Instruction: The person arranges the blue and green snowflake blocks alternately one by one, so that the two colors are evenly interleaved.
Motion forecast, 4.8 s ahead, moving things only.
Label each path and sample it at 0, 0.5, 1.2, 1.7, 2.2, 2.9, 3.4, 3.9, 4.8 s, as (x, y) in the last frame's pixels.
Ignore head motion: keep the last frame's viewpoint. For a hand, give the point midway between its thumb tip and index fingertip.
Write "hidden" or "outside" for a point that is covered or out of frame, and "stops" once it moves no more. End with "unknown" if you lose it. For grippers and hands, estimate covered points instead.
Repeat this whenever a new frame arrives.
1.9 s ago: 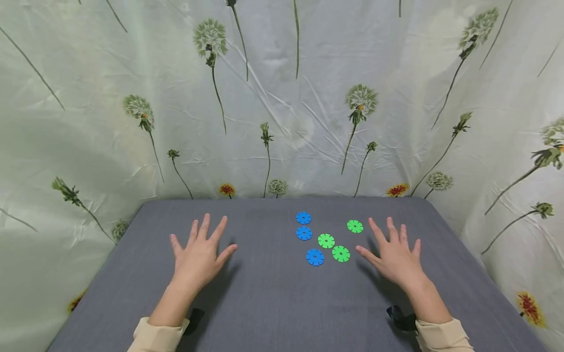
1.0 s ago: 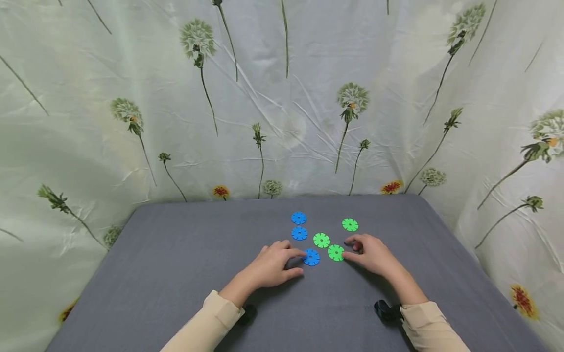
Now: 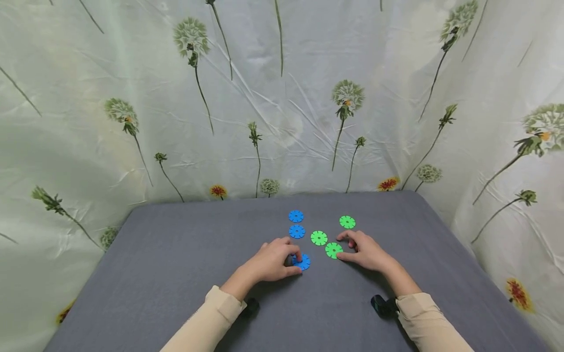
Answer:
blue snowflake block: (301, 261) (300, 262) (300, 262) (300, 261) (299, 262) (241, 228) (232, 230) stops
left hand: (299, 271) (301, 265) (300, 266) (302, 265) (301, 268) (241, 232) (232, 232) stops

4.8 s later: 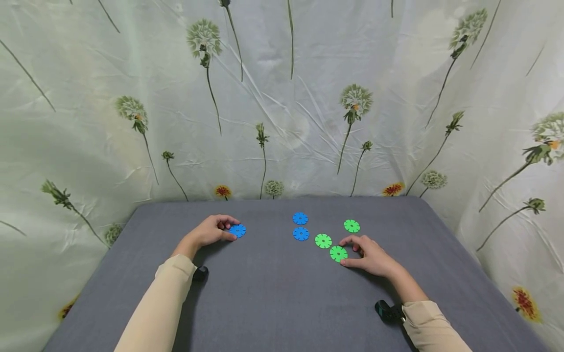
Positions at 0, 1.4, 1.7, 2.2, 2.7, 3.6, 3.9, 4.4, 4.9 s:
green snowflake block: (338, 253) (342, 252) (342, 253) (341, 244) (299, 230) (258, 230) stops
right hand: (338, 257) (338, 257) (338, 258) (337, 249) (295, 233) (253, 233) stops

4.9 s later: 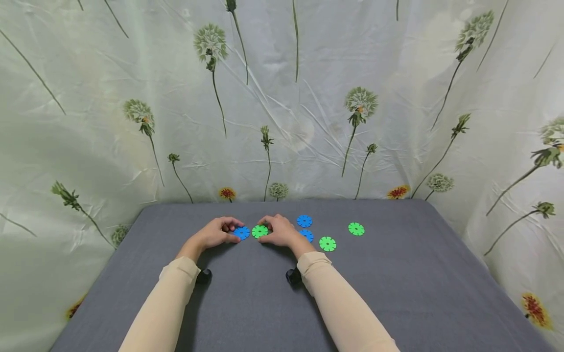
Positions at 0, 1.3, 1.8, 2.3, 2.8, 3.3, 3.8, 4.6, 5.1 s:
left hand: (239, 235) (239, 235) (239, 236) (238, 236) (248, 231) (256, 236) stops
right hand: (254, 233) (258, 234) (289, 230) (300, 238) stops

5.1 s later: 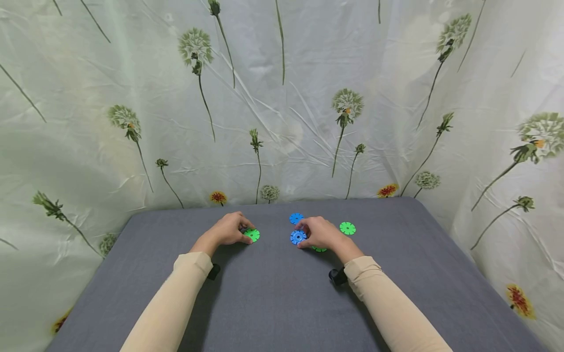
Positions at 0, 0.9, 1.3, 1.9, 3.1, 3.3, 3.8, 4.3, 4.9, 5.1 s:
blue snowflake block: (299, 238) (295, 234) (286, 233) (275, 233) (271, 235) stops
left hand: (250, 238) (251, 238) (250, 237) (251, 237) (251, 237) (251, 237) (251, 235) (262, 234) (271, 236) (272, 237)
right hand: (294, 240) (291, 238) (281, 237) (271, 236) (266, 237) (266, 237) (280, 233) (298, 234) (314, 245) (315, 246)

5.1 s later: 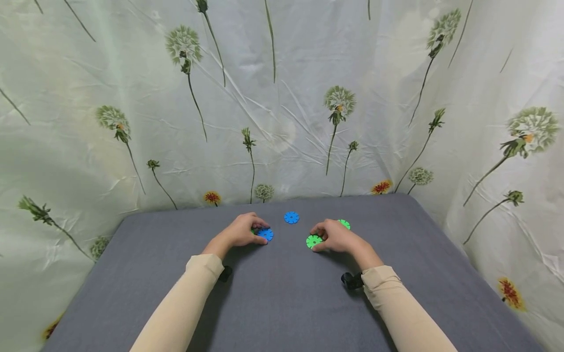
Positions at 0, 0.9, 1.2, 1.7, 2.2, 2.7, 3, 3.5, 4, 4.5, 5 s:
green snowflake block: (314, 242) (314, 242) (315, 244) (315, 243) (309, 235) (294, 231) (287, 232) stops
right hand: (310, 244) (309, 245) (311, 247) (310, 246) (304, 239) (289, 234) (282, 235) (280, 236) (281, 236) (280, 236) (284, 228)

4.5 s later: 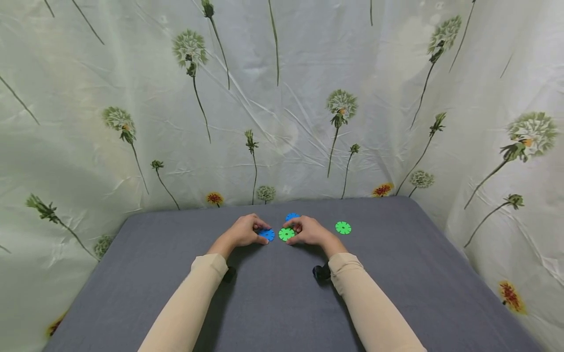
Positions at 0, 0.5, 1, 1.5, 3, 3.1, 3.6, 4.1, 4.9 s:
blue snowflake block: (293, 218) (293, 218) (293, 218) (294, 218) (299, 219) (299, 219) (306, 219) (312, 223) (308, 234)
left hand: (267, 236) (267, 236) (269, 236) (279, 235) (285, 236) stops
right hand: (281, 237) (286, 229) (292, 220) (290, 220) (295, 220) (295, 220) (301, 220) (307, 225) (303, 237)

